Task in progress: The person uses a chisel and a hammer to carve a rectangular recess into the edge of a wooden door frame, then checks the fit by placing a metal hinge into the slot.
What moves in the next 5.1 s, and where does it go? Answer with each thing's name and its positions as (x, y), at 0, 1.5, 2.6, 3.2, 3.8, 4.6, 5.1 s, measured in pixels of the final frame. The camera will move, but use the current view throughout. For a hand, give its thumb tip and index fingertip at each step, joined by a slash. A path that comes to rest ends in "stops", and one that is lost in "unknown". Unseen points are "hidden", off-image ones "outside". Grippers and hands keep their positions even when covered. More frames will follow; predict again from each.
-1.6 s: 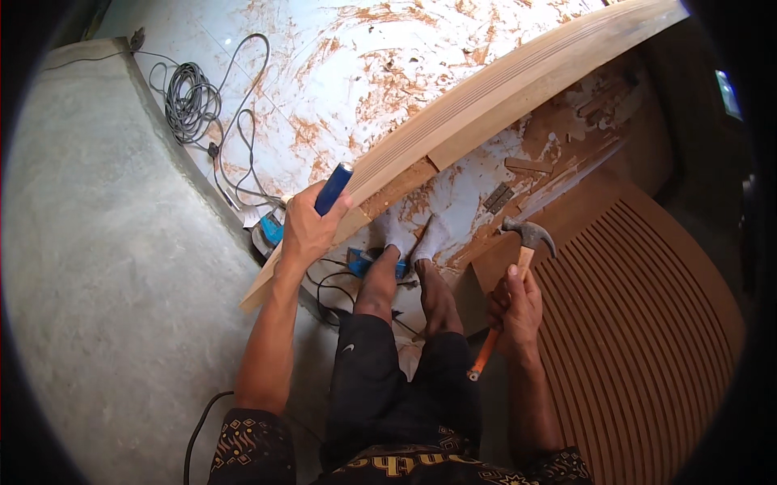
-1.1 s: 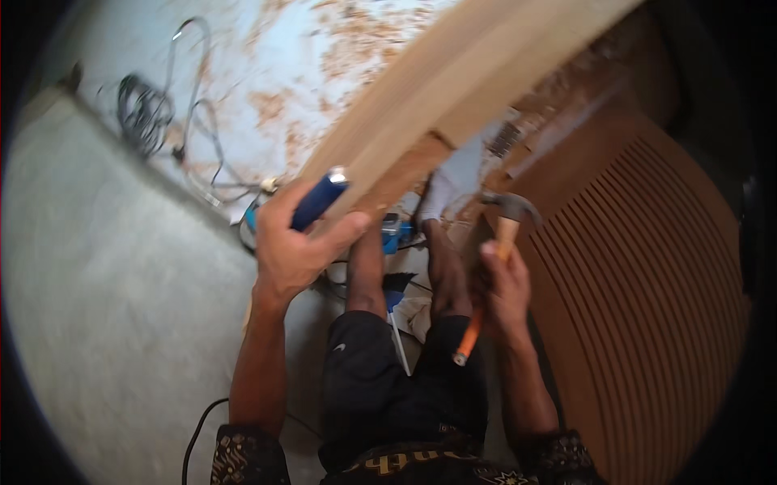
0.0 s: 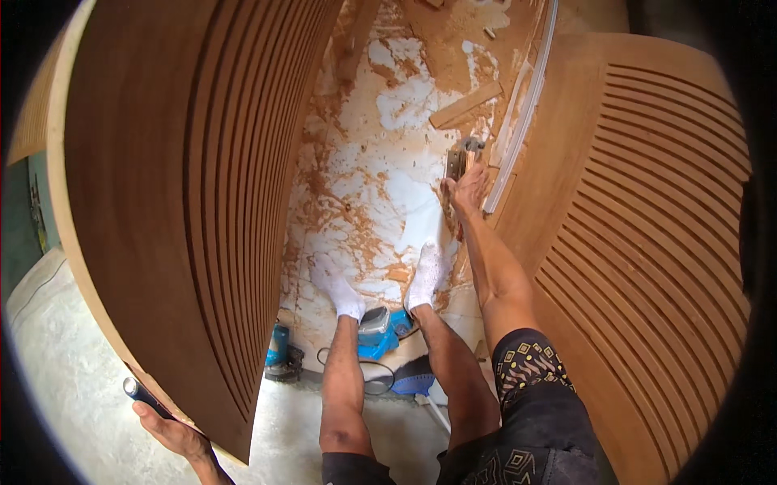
blue-handled chisel: (152, 403) (184, 397) (190, 394) (182, 395) (177, 391) (150, 408) (154, 406)
claw hammer with orange handle: (467, 176) (277, 428) (261, 421) (247, 399) (432, 294) (407, 217) (408, 207)
metal door hinge: (455, 166) (158, 416) (107, 450) hidden (361, 330) (375, 237) (370, 239)
grooved wooden door with hinge recess: (170, 206) (196, 275) (202, 274) (194, 271) (201, 283) (173, 303) (177, 296)
left hand: (134, 405)/(142, 364) (204, 401)/(198, 384) (210, 397)/(205, 382) (202, 396)/(200, 388) (194, 388)/(191, 384) (152, 398)/(166, 386) (155, 392)/(164, 391)
right hand: (451, 181)/(476, 168) (216, 401)/(269, 393) (193, 389)/(222, 371) (171, 366)/(219, 349) (395, 275)/(435, 264) (394, 217)/(407, 208) (400, 213)/(412, 202)

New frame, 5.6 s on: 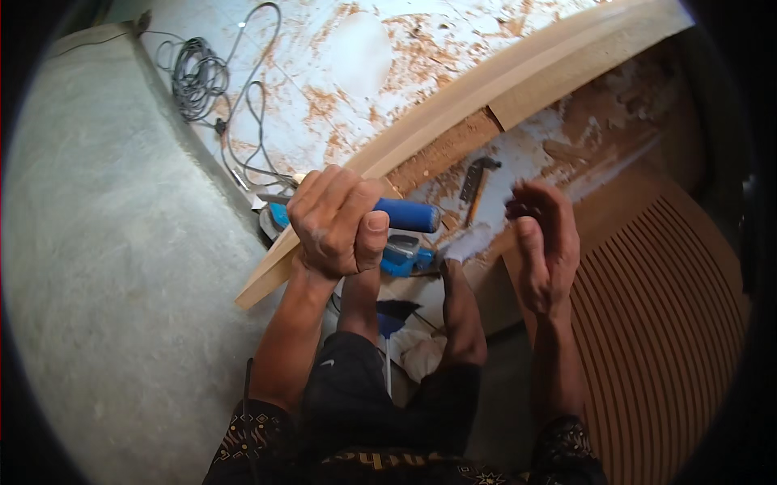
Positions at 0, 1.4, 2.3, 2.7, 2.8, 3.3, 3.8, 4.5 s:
blue-handled chisel: (358, 210) (378, 307) (408, 276) (383, 297) (376, 304) (353, 306) (335, 295) (347, 303)
grooved wooden door with hinge recess: (467, 109) (418, 136) (430, 150) (434, 152) (432, 153) (426, 154) (423, 156) (424, 140)
left hand: (379, 210)/(367, 192) (397, 251)/(373, 258) (356, 252)/(382, 168) (350, 244)/(382, 166) (348, 243)/(380, 165) (344, 241)/(378, 164) (347, 240)/(374, 164) (344, 248)/(356, 189)
right hand: (509, 215)/(518, 185) (366, 341)/(369, 308) (429, 284)/(383, 276) (388, 306)/(358, 294) (377, 311)/(354, 298) (338, 320)/(332, 298) (311, 305)/(322, 287) (362, 298)/(330, 285)

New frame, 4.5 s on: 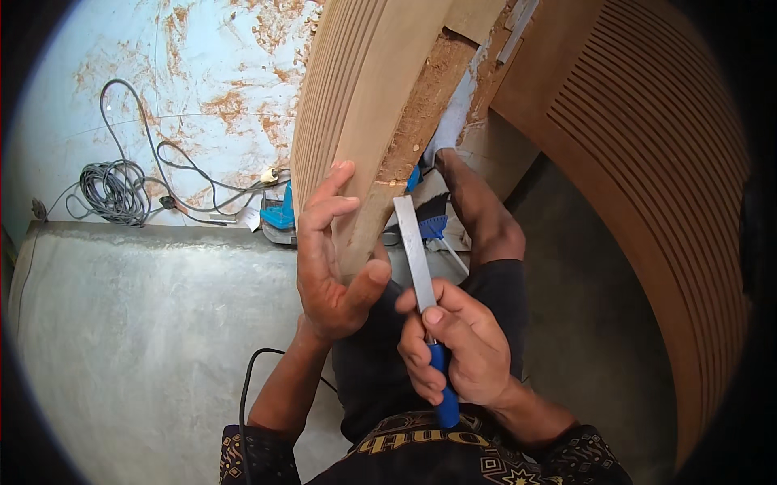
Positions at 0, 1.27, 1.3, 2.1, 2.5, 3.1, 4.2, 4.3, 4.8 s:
blue-handled chisel: (426, 309) (466, 305) (465, 304) (468, 302) (478, 294) (431, 306) (393, 268) (407, 257) (413, 285)
grooved wooden door with hinge recess: (376, 91) (390, 82) (390, 82) (394, 80) (393, 75) (390, 82) (380, 93) (380, 91) (385, 88)
left hand: (389, 270)/(348, 193) (412, 225)/(410, 236) (413, 227)/(410, 237) (416, 224)/(409, 236) (420, 228)/(381, 192) (413, 237)/(352, 147) (394, 224)/(347, 150) (400, 225)/(349, 151) (406, 235)/(350, 152)
right hand: (437, 297)/(398, 301) (457, 267)/(429, 290) (457, 267)/(429, 291) (456, 261)/(431, 288) (458, 243)/(444, 282) (425, 263)/(428, 320) (390, 263)/(370, 293) (402, 257)/(373, 278) (413, 276)/(411, 328)

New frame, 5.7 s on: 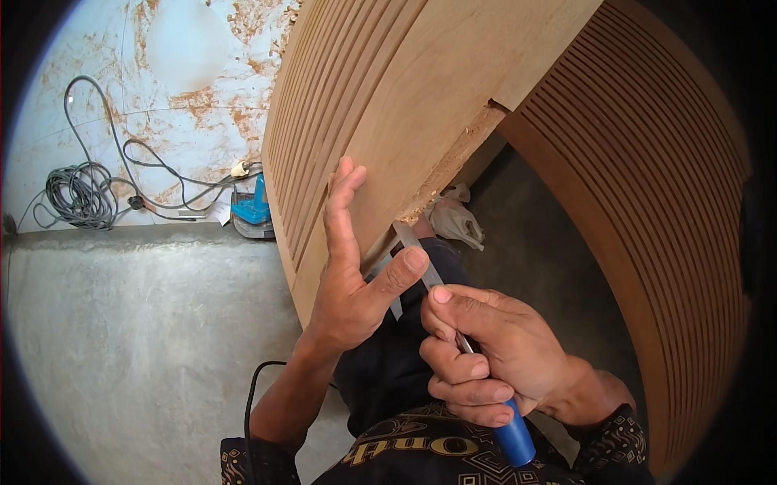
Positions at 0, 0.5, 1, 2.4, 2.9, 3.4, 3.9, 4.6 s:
blue-handled chisel: (456, 333) (419, 317) (393, 285) (393, 272) (408, 298) (410, 313) (393, 285) (390, 290)
right hand: (441, 283)/(450, 336) (417, 292)/(416, 339) (394, 284)/(375, 310) (397, 272)/(379, 299) (414, 288)/(393, 322) (407, 287)/(399, 328) (394, 282)/(376, 311) (393, 289)/(374, 314)

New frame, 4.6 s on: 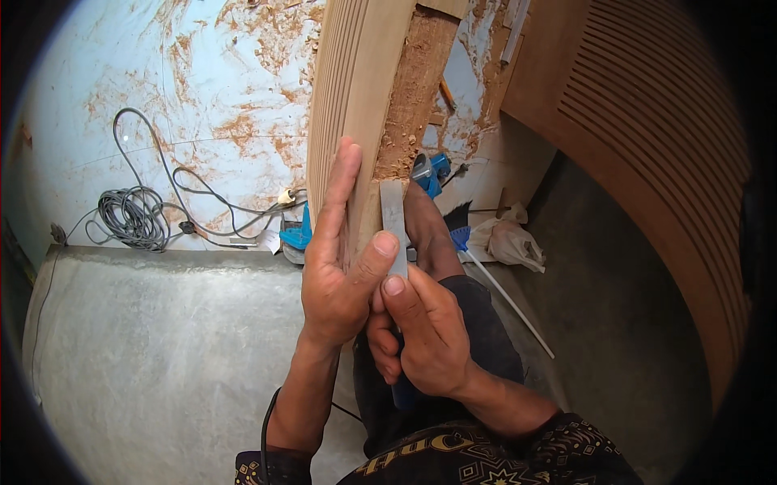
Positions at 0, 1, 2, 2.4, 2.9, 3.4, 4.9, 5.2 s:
blue-handled chisel: (397, 281) (393, 274) (412, 289) (424, 300) (406, 274) (407, 231) (386, 240) (394, 264)
grooved wooden door with hinge recess: (370, 87) (377, 94) (369, 78) (373, 67) (377, 73) (370, 72) (374, 72) (377, 70)
left hand: (392, 237)/(352, 153) (390, 232)/(344, 150) (394, 238)/(353, 145) (412, 239)/(354, 139) (405, 237)/(344, 144) (389, 211)/(348, 136) (379, 200)/(355, 142) (384, 217)/(354, 143)
right hand: (397, 278)/(380, 311) (388, 270)/(372, 306) (420, 269)/(389, 296) (418, 272)/(406, 312) (407, 261)/(400, 319) (413, 243)/(394, 281) (385, 240)/(363, 270) (399, 256)/(384, 296)

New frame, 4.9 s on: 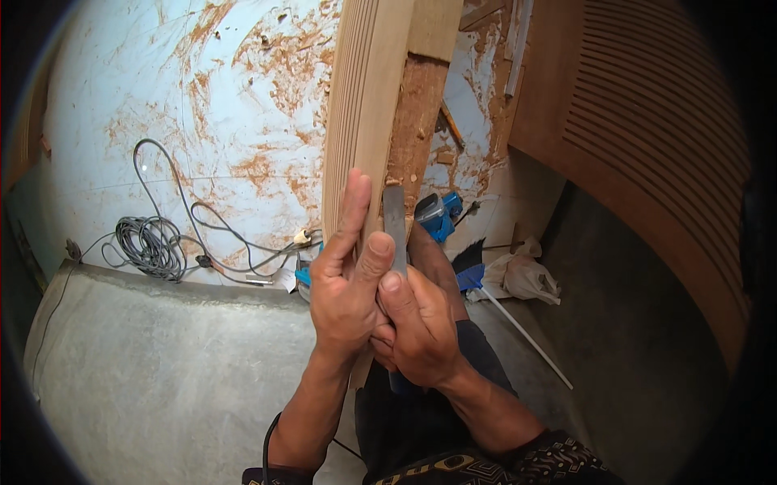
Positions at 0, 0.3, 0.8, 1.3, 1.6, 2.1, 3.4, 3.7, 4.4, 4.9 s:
blue-handled chisel: (396, 276) (402, 298) (395, 299) (399, 306) (396, 311) (385, 297) (387, 277) (389, 282) (391, 291) (392, 293)
left hand: (387, 238)/(365, 183) (392, 253)/(364, 184) (395, 250)/(364, 184) (352, 300)/(353, 255) (371, 357)/(364, 330) (372, 372)/(352, 329) (381, 359)/(353, 310) (381, 360)/(354, 312) (387, 369)/(359, 322) (393, 366)/(366, 322)
right hand: (394, 276)/(374, 305) (407, 290)/(393, 329) (382, 299)/(377, 326) (406, 299)/(373, 324) (398, 300)/(373, 328) (384, 292)/(374, 329) (385, 274)/(372, 314) (389, 273)/(386, 318) (388, 287)/(379, 326) (389, 285)/(383, 325)

